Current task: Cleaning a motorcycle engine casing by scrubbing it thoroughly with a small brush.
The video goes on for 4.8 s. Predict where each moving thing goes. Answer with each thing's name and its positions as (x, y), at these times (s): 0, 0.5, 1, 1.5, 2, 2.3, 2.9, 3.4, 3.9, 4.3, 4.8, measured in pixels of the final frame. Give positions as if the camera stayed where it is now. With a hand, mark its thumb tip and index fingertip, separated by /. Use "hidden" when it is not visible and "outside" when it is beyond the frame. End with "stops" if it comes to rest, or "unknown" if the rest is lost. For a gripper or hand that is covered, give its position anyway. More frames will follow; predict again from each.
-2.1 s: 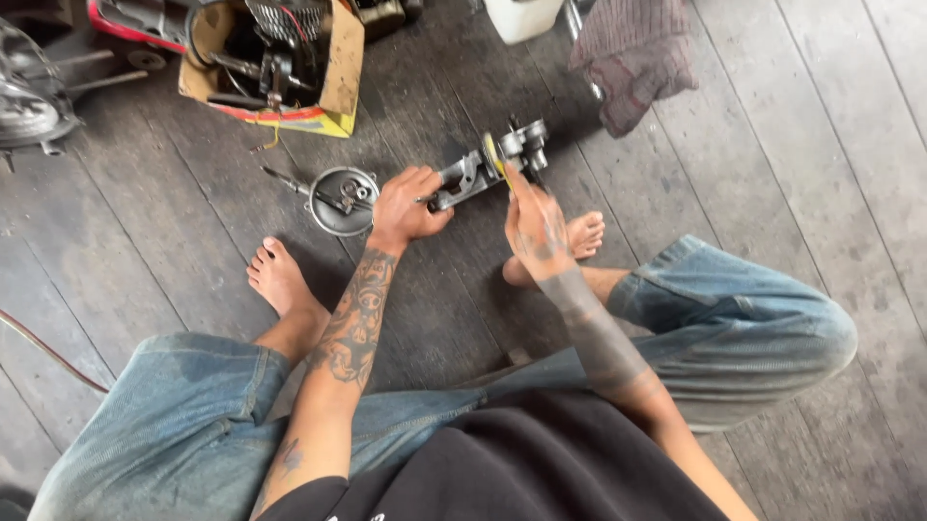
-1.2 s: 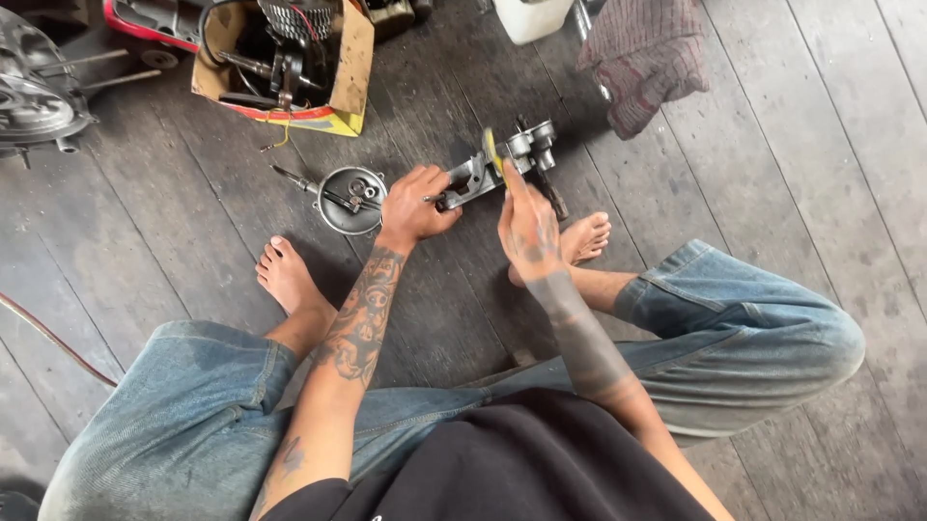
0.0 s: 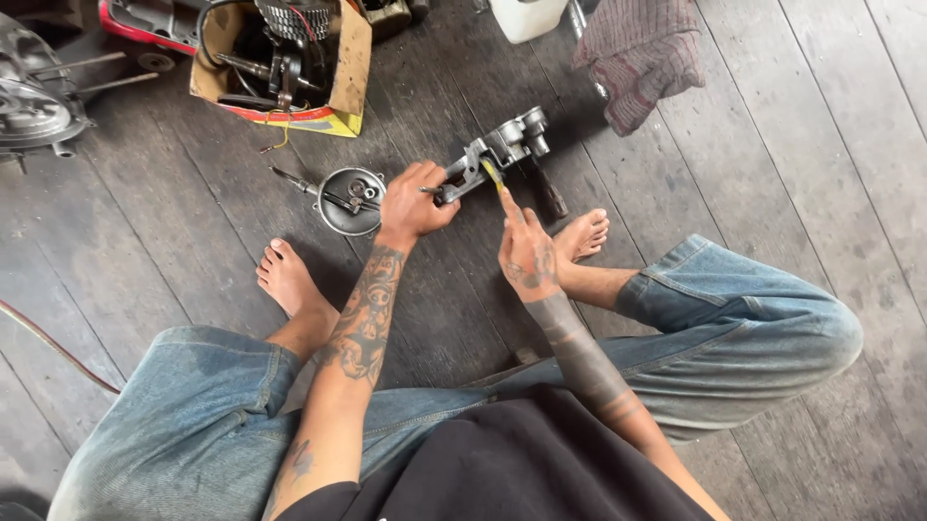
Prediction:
silver metal engine casing: (488, 158) (482, 154) (480, 155) (477, 149) (477, 159) (475, 146) (477, 145) (472, 147) stops
small yellow brush: (497, 179) (490, 173) (485, 171) (481, 198) (464, 171) (462, 163) (491, 131) (483, 129) (494, 129) (502, 132) (481, 135)
right hand: (511, 226)/(502, 190) (507, 225)/(500, 184) (495, 206)/(488, 173) (492, 224)/(484, 189) (488, 189)/(475, 164) (488, 188)/(471, 160) (515, 153)/(497, 134) (504, 150)/(486, 136) (515, 138)/(497, 131) (519, 141)/(503, 133) (507, 143)/(491, 135)

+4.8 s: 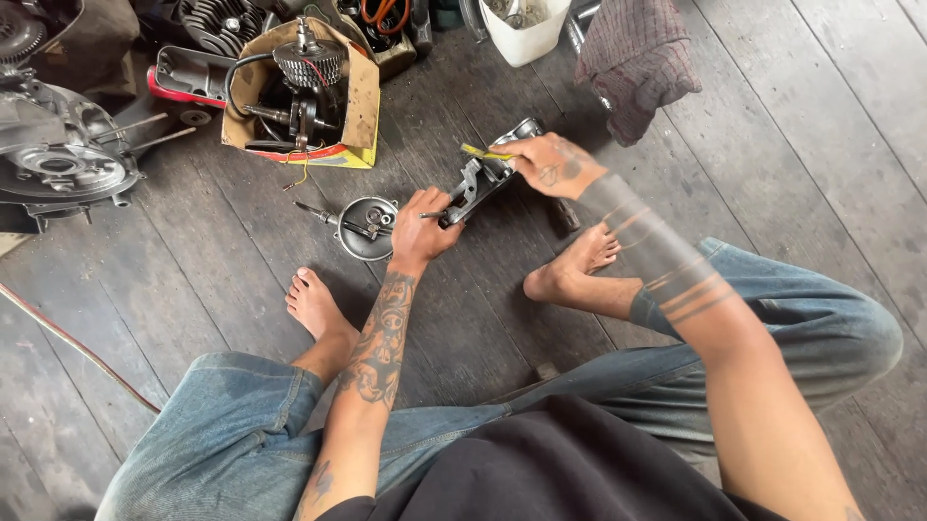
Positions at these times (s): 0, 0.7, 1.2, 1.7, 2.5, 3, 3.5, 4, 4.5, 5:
small yellow brush: (491, 156) (548, 143) (516, 150) (508, 124) (511, 145) (506, 141) (512, 143) (516, 168) (504, 174) (495, 162)
right hand: (516, 161)/(501, 155) (573, 150)/(555, 136) (531, 137)/(525, 140) (528, 104)/(520, 109) (531, 129)/(525, 137) (533, 116)/(522, 129) (534, 128)/(528, 136) (524, 175)/(530, 171) (502, 191)/(512, 198) (491, 182)/(507, 193)

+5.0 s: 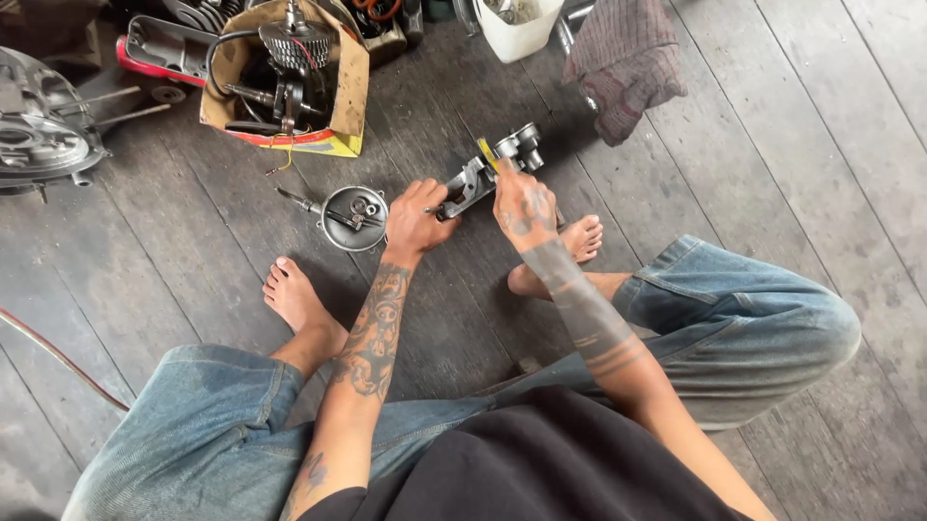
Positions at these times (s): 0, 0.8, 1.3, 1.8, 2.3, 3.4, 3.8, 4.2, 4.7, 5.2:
small yellow brush: (492, 159) (514, 168) (558, 137) (530, 140) (532, 140) (529, 144) stops
right hand: (488, 179)/(503, 190) (541, 171)/(537, 171) (563, 156)/(562, 149) (538, 161)/(539, 160) (542, 163)/(545, 162) (543, 169)/(543, 166) (542, 164)/(540, 162) stops

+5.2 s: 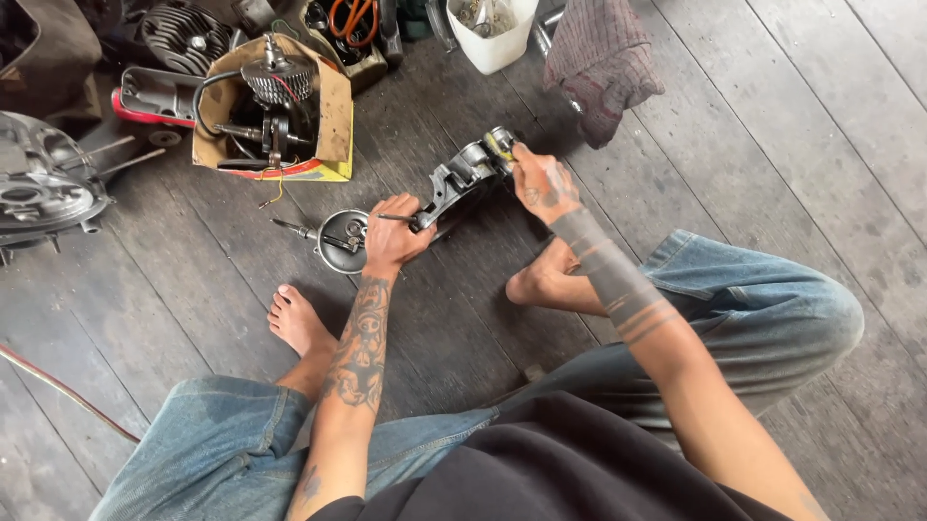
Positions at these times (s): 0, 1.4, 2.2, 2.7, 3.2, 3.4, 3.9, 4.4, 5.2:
small yellow brush: (505, 155) (510, 170) (512, 177) (516, 183) (519, 199) (532, 188) (518, 174) (518, 196) (542, 177)
right hand: (517, 164)/(518, 162) (525, 183)/(518, 174) (517, 192)/(517, 183) (519, 193)/(520, 187) (523, 210)/(531, 205) (531, 200)/(532, 192) (521, 194)/(522, 188) (528, 206)/(540, 199) (549, 180)/(549, 174)

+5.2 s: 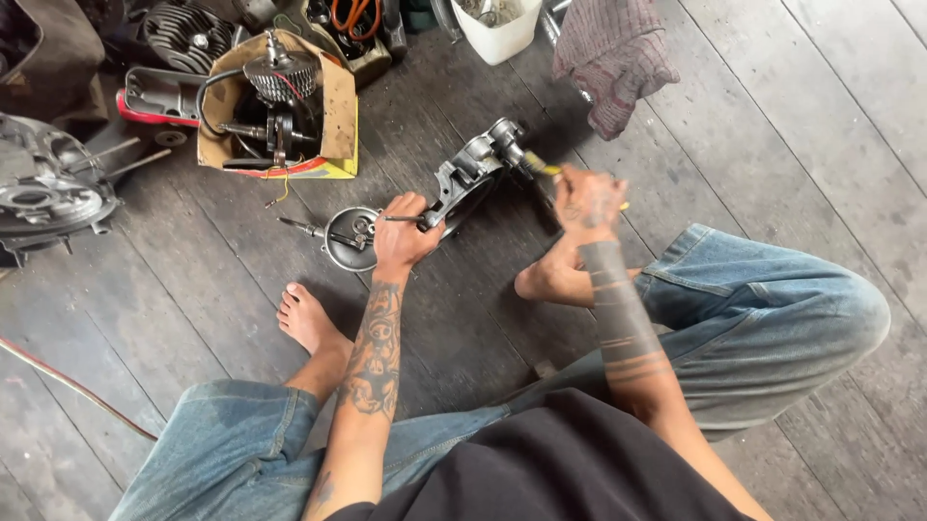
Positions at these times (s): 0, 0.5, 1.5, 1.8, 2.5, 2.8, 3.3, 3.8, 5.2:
small yellow brush: (552, 171) (545, 152) (550, 174) (540, 170) (547, 143) (545, 141) (549, 170) (533, 166) (532, 161)
right hand: (559, 174)/(559, 167) (561, 149)/(561, 150) (556, 182)/(556, 191) (548, 186)/(561, 196) (522, 146)/(526, 156) (528, 148)/(528, 155) (552, 195)/(546, 178) (545, 207)/(557, 193) (534, 183)/(537, 159)

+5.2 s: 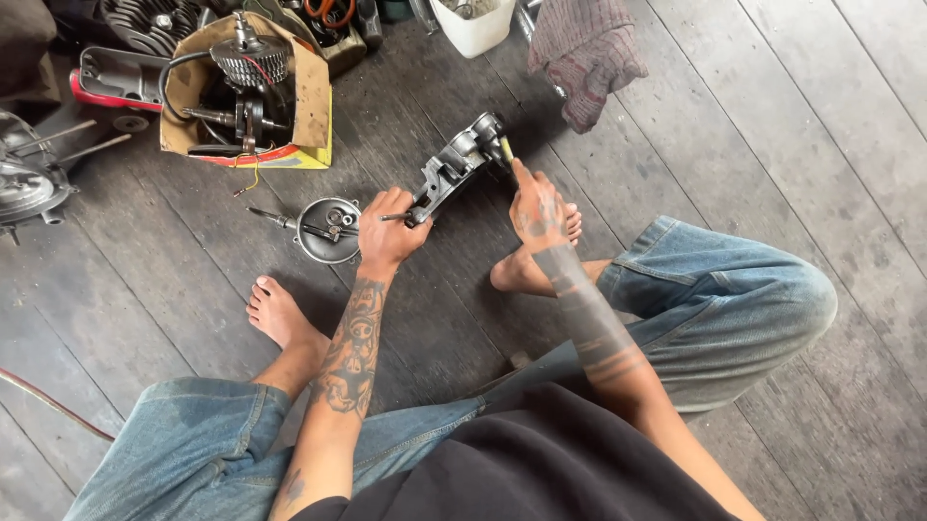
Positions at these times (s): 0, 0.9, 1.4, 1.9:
small yellow brush: (508, 153) (506, 143) (488, 136) (472, 128)
right hand: (511, 176)/(514, 152) (516, 173)/(517, 157) (503, 177)/(496, 142) (489, 175)/(482, 135)

